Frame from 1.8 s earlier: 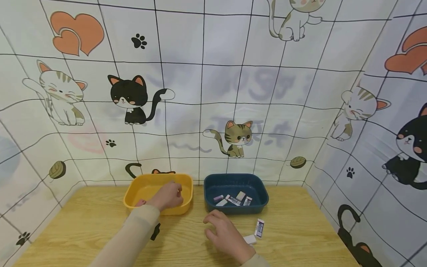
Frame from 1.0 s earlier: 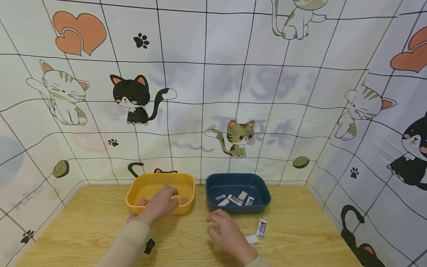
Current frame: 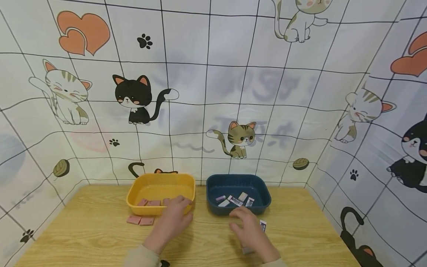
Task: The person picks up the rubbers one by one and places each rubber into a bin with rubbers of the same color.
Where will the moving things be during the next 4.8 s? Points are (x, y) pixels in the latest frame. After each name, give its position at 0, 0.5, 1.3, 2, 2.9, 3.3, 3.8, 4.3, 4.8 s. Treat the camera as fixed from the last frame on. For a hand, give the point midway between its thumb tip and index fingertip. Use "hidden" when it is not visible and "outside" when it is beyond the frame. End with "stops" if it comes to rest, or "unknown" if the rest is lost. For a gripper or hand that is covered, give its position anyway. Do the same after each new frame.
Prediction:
white eraser: (250, 241) (250, 241) (250, 241) (243, 242) (240, 232) (237, 222) (229, 202) (221, 195) (216, 193)
left hand: (195, 210) (208, 221) (226, 233) (230, 241) (219, 230) (212, 223) (205, 217) (206, 216) (206, 211)
right hand: (232, 220) (244, 224) (250, 237) (250, 241) (246, 231) (240, 220) (230, 203) (223, 193) (217, 191)

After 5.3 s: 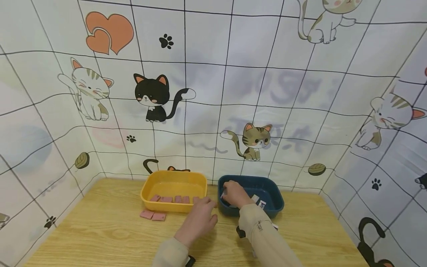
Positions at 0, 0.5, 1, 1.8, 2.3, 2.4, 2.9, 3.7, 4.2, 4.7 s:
pink eraser: (159, 217) (159, 217) (159, 217) (159, 217) (159, 217) hidden hidden hidden hidden (171, 224)
left hand: (219, 211) (213, 214) (210, 219) (198, 218) (188, 213) (185, 212) (173, 209) (165, 219) (167, 220) (173, 223)
right hand: (225, 192) (229, 194) (230, 205) (227, 214) (223, 217) (221, 219) (211, 225) (205, 231) stops

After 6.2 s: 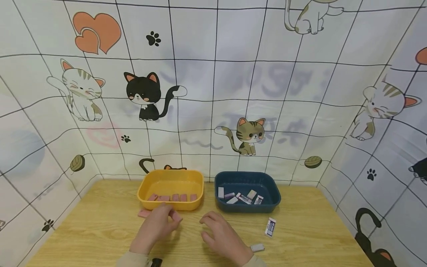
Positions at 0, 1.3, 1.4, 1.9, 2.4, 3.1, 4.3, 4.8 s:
pink eraser: (176, 217) (189, 195) (190, 193) (193, 189) (193, 191) (192, 191) stops
left hand: (181, 221) (192, 198) (192, 197) (194, 191) (194, 190) (192, 192) (196, 199) (203, 207)
right hand: (204, 228) (210, 220) (210, 219) (211, 218) (214, 219) (218, 220) (235, 214) (246, 213)

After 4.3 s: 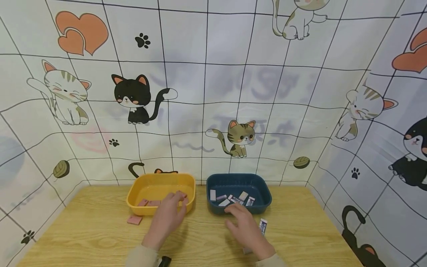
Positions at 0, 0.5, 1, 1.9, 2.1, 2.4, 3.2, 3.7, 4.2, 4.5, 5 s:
grayish-white eraser: (248, 251) (248, 251) (248, 251) hidden hidden hidden (257, 220) (260, 204) (261, 196) (260, 195) hidden
left hand: (188, 203) (196, 210) (207, 220) (221, 234) (223, 236) (224, 241) (237, 247) (243, 239) (249, 231) stops
right hand: (227, 216) (238, 214) (245, 223) (250, 247) (251, 247) (251, 247) (258, 217) (261, 204) (263, 195) (261, 196) (258, 198)

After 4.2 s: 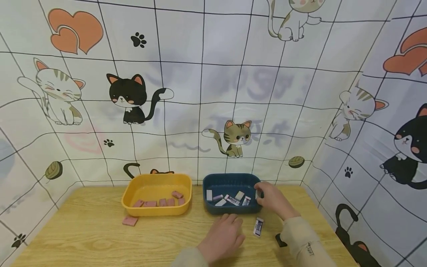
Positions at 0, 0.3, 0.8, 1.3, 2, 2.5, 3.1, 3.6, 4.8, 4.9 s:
left hand: (245, 230) (246, 231) (245, 231) (241, 232) (229, 227) (220, 225) (210, 223) (203, 220) (171, 207) (167, 206)
right hand: (259, 195) (257, 195) (254, 198) (255, 195) (249, 193) (242, 200) (234, 207) (228, 211) (213, 222) (212, 222)

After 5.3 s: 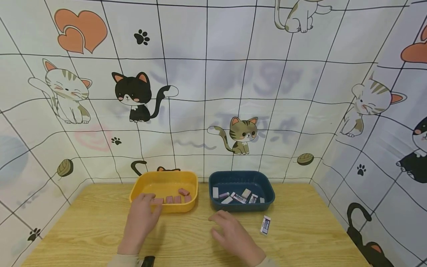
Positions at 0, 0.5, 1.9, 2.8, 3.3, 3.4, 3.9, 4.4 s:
pink eraser: hidden hidden hidden hidden hidden hidden (152, 211) (162, 204)
left hand: (160, 201) (145, 202) (143, 216) (145, 224) (154, 224) (155, 222) (158, 213) (168, 204)
right hand: (213, 225) (209, 228) (206, 231) (205, 233) (205, 233) (205, 233) (204, 232) (204, 229)

